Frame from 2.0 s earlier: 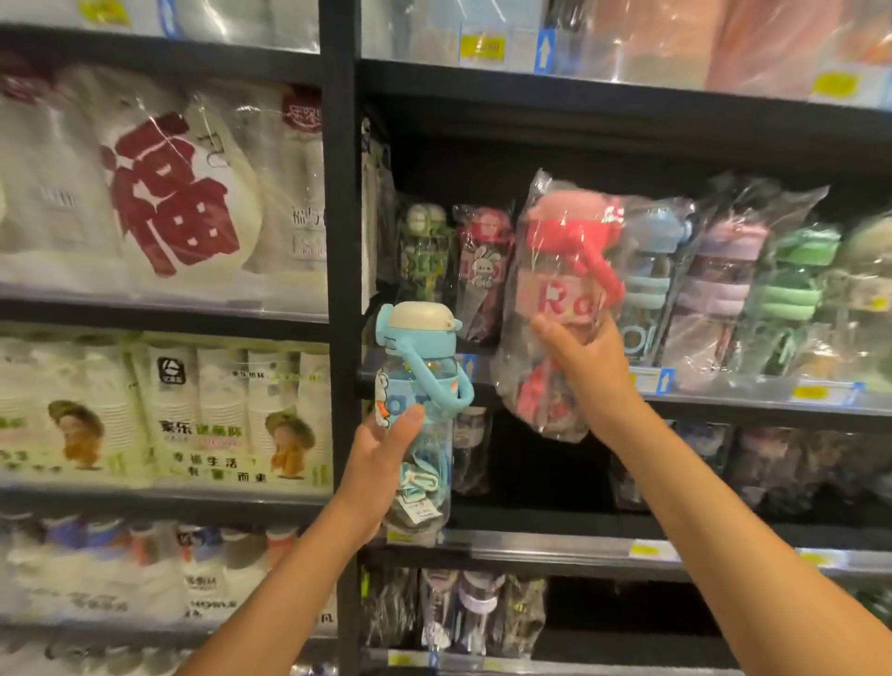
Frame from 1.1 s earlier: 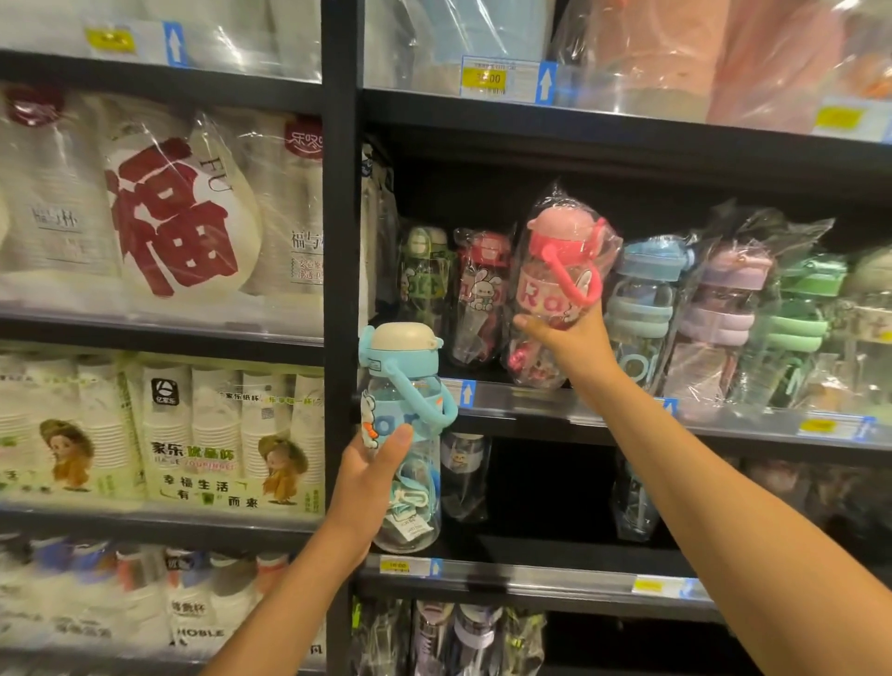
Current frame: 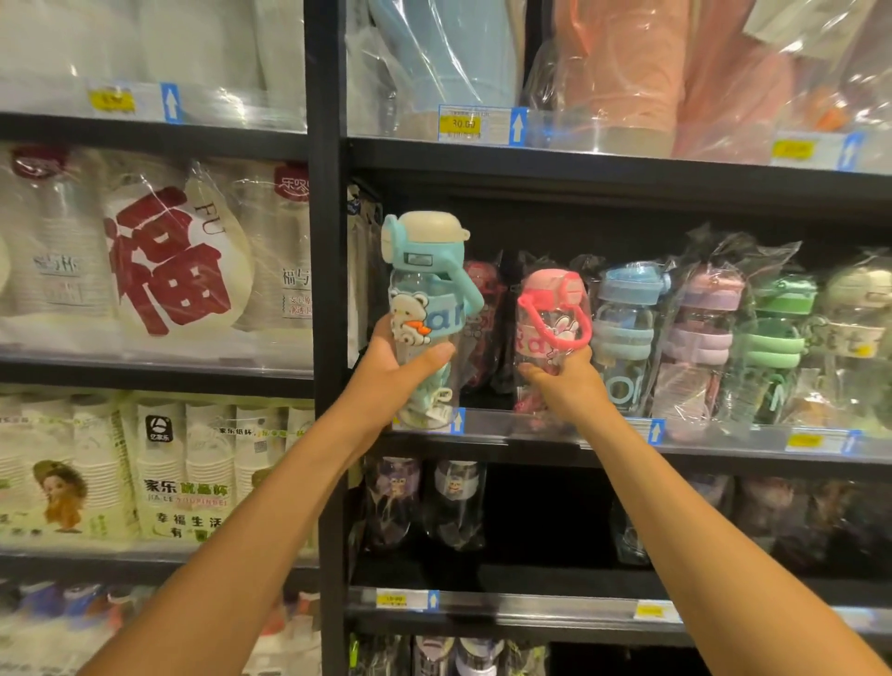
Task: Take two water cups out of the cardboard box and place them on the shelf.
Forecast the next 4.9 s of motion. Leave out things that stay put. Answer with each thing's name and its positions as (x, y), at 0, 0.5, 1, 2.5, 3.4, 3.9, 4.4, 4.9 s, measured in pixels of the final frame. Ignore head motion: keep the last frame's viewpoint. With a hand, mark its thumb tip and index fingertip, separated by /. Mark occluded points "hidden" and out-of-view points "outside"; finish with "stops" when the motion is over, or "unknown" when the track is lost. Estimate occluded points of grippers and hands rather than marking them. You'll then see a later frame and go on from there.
light blue cartoon water bottle: (426, 318) (471, 318) (474, 338) (494, 343) hidden hidden hidden hidden
left hand: (455, 348)/(422, 318) (490, 348)/(461, 322) (493, 370)/(459, 346) (706, 552)/(676, 483) outside outside outside outside
right hand: (522, 362)/(571, 349) (521, 384)/(570, 366) (515, 382)/(566, 356) (824, 573)/(830, 532) outside outside outside outside

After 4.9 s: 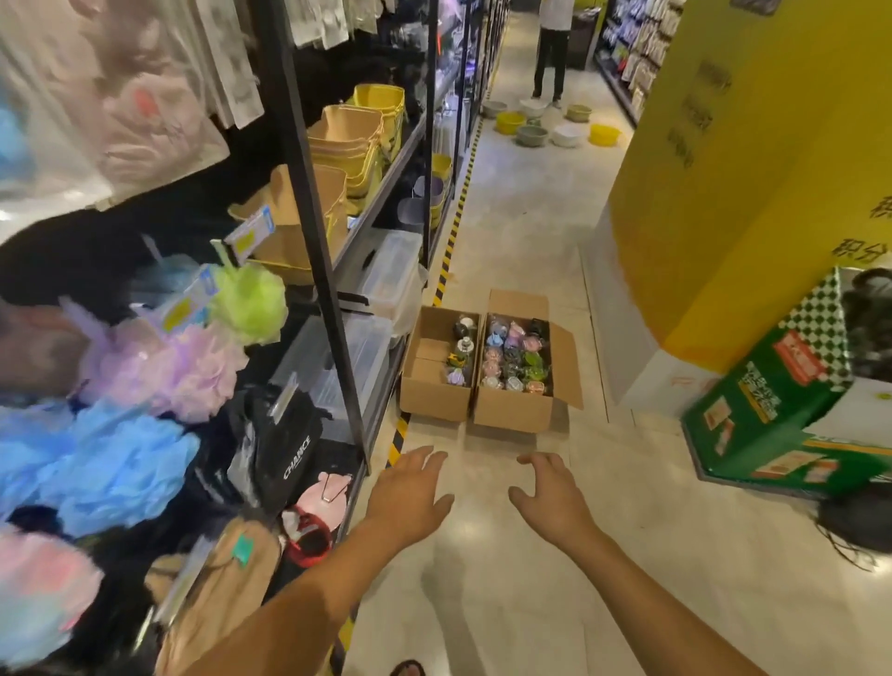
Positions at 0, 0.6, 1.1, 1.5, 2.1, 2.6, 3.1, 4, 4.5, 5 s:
smoky clear bottle with black lid: (463, 346) (463, 346) (463, 346) (463, 346) (463, 346) (435, 333) (427, 332) (450, 246) (458, 230) (440, 265)
light green rabbit bottle in plastic wrap: (466, 328) (466, 328) (466, 328) (466, 328) (466, 328) (461, 325) (460, 328) (475, 231) (485, 203) (458, 229)
left hand: (453, 491)/(444, 447) (459, 313)/(456, 304) (455, 266)/(452, 261) (452, 295)/(452, 290) (452, 332)/(463, 322) (440, 324)/(434, 311) (430, 319)/(424, 309) (457, 215)/(447, 209) (442, 176)/(444, 188) (409, 208)/(421, 220)
right hand: (511, 488)/(519, 460) (502, 312)/(507, 308) (488, 268)/(491, 272) (478, 288)/(482, 289) (481, 324)/(481, 321) (460, 323)/(467, 317) (460, 327)/(466, 318) (480, 217)/(477, 206) (481, 162)/(479, 171) (454, 192)/(435, 190)

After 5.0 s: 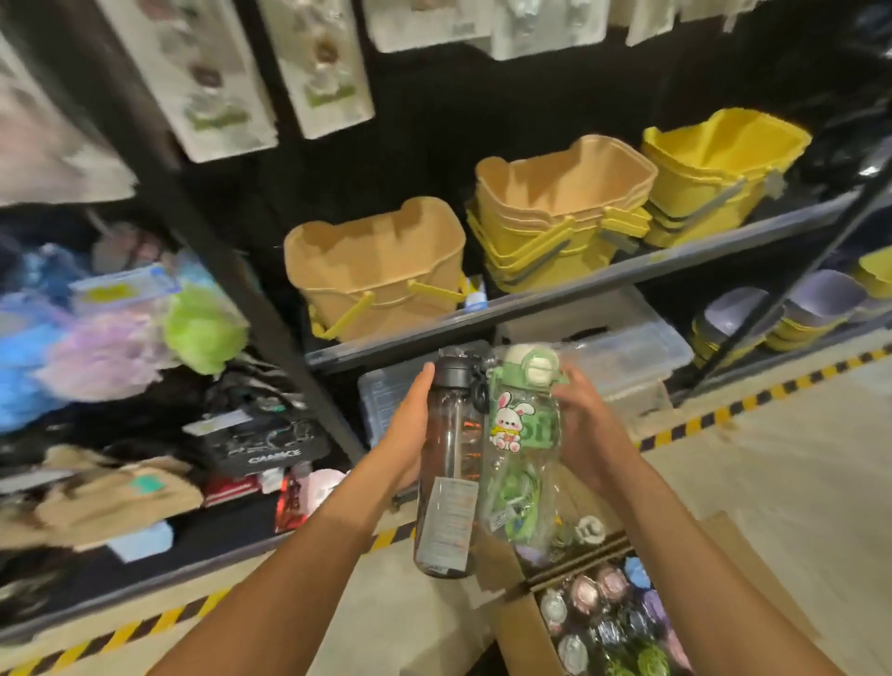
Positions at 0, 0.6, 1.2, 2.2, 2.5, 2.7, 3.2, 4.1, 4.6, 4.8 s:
smoky clear bottle with black lid: (452, 463) outside outside hidden hidden hidden hidden hidden hidden hidden
light green rabbit bottle in plastic wrap: (523, 446) outside outside hidden hidden hidden hidden hidden hidden hidden
left hand: (435, 364)/(464, 389) outside/(16, 656) outside unknown
right hand: (535, 398)/(539, 362) (65, 662)/(106, 592) outside unknown

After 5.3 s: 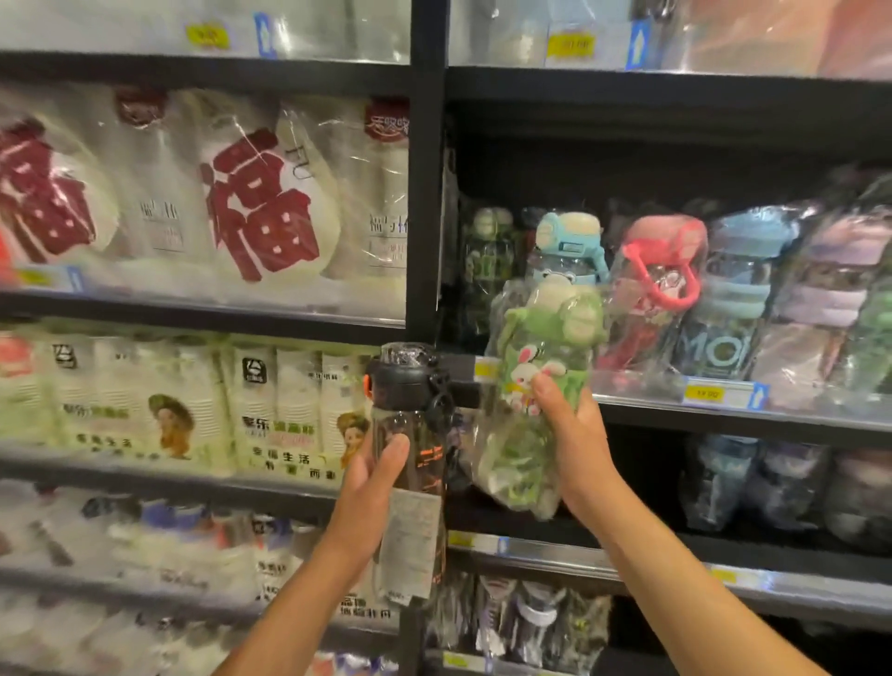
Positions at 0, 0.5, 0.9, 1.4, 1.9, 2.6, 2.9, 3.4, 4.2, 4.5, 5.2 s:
smoky clear bottle with black lid: (410, 474) (379, 478) (370, 483) (367, 485) (369, 487) (382, 485) (428, 491) (702, 556) outside outside outside
light green rabbit bottle in plastic wrap: (537, 394) (505, 247) (487, 262) (481, 281) (480, 288) (476, 284) (476, 284) (476, 284) hidden hidden hidden
left hand: (422, 439)/(408, 424) (379, 442)/(388, 418) (366, 445)/(380, 417) (376, 457)/(381, 429) (380, 459)/(382, 440) (395, 467)/(395, 436) (449, 462)/(438, 441) (723, 545)/(669, 498) outside outside outside
right hand: (525, 374)/(530, 356) (465, 248)/(527, 228) (451, 255)/(512, 243) (448, 275)/(509, 270) (451, 285)/(507, 281) (467, 322)/(533, 286) (517, 414)/(527, 380) (693, 633)/(711, 559) outside outside outside

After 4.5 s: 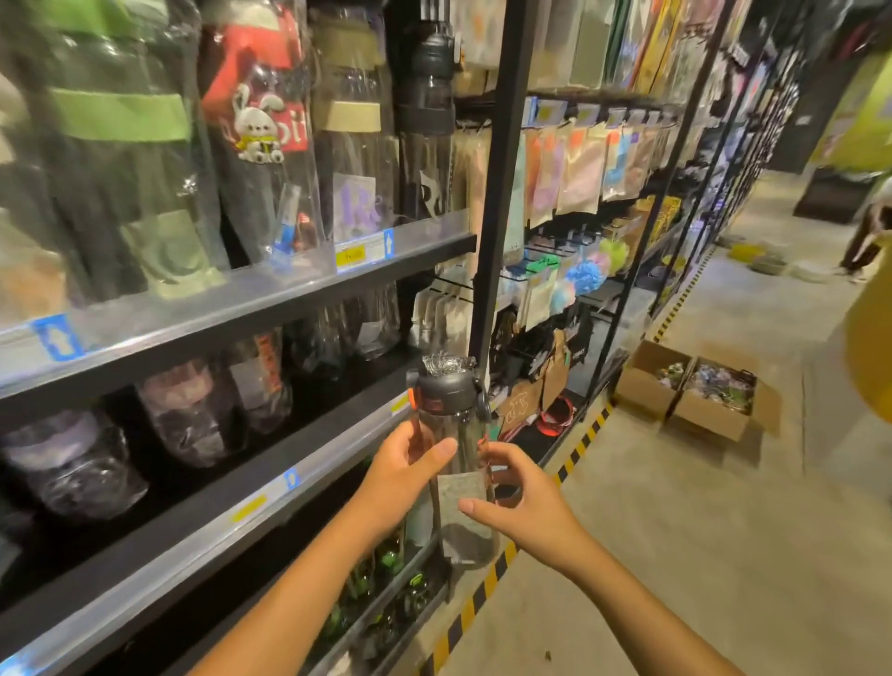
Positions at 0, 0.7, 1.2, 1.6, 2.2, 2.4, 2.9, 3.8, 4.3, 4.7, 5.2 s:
smoky clear bottle with black lid: (457, 463) (435, 311) (435, 312) (433, 318) (424, 322) (423, 323) (428, 321) hidden hidden hidden hidden
left hand: (456, 439)/(451, 428) (436, 331)/(417, 307) (438, 337)/(409, 309) (429, 334)/(409, 321) (424, 349)/(401, 336) (426, 349)/(405, 335) (448, 389)/(418, 360) (658, 405)/(645, 372) (752, 370)/(746, 345) (738, 342)/(728, 325) (728, 318)/(719, 311)
right hand: (458, 499)/(476, 445) (443, 350)/(443, 313) (438, 348)/(431, 319) (430, 351)/(431, 319) (423, 353)/(426, 324) (427, 355)/(429, 326) (456, 375)/(456, 347) (700, 390)/(702, 367) (793, 372)/(799, 355) (777, 345)/(785, 333) (758, 317)/(765, 314)

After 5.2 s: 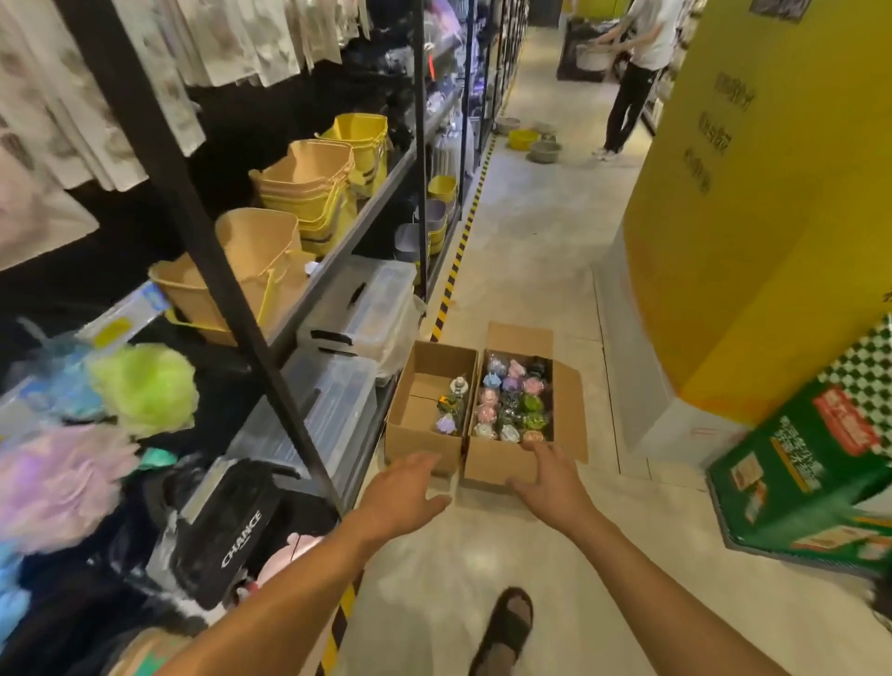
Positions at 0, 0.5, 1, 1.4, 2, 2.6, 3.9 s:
green bottle with orange-trimmed lid: (449, 406) (449, 406) (449, 406) (449, 406) (449, 406) (450, 405) (449, 260)
clear bottle with white and blue lid: (459, 387) (459, 387) (459, 387) (459, 387) (459, 387) (462, 361) (482, 249)
left hand: (450, 496)/(439, 453) (465, 353)/(457, 343) (444, 332)/(446, 319) (439, 395)/(440, 382) (451, 409)/(445, 391) (453, 410)/(447, 393) (449, 237)/(435, 234)
right hand: (508, 481)/(523, 447) (507, 348)/(515, 338) (479, 324)/(481, 317) (471, 368)/(470, 360) (462, 391)/(451, 373) (468, 365)/(471, 349) (481, 239)/(494, 222)

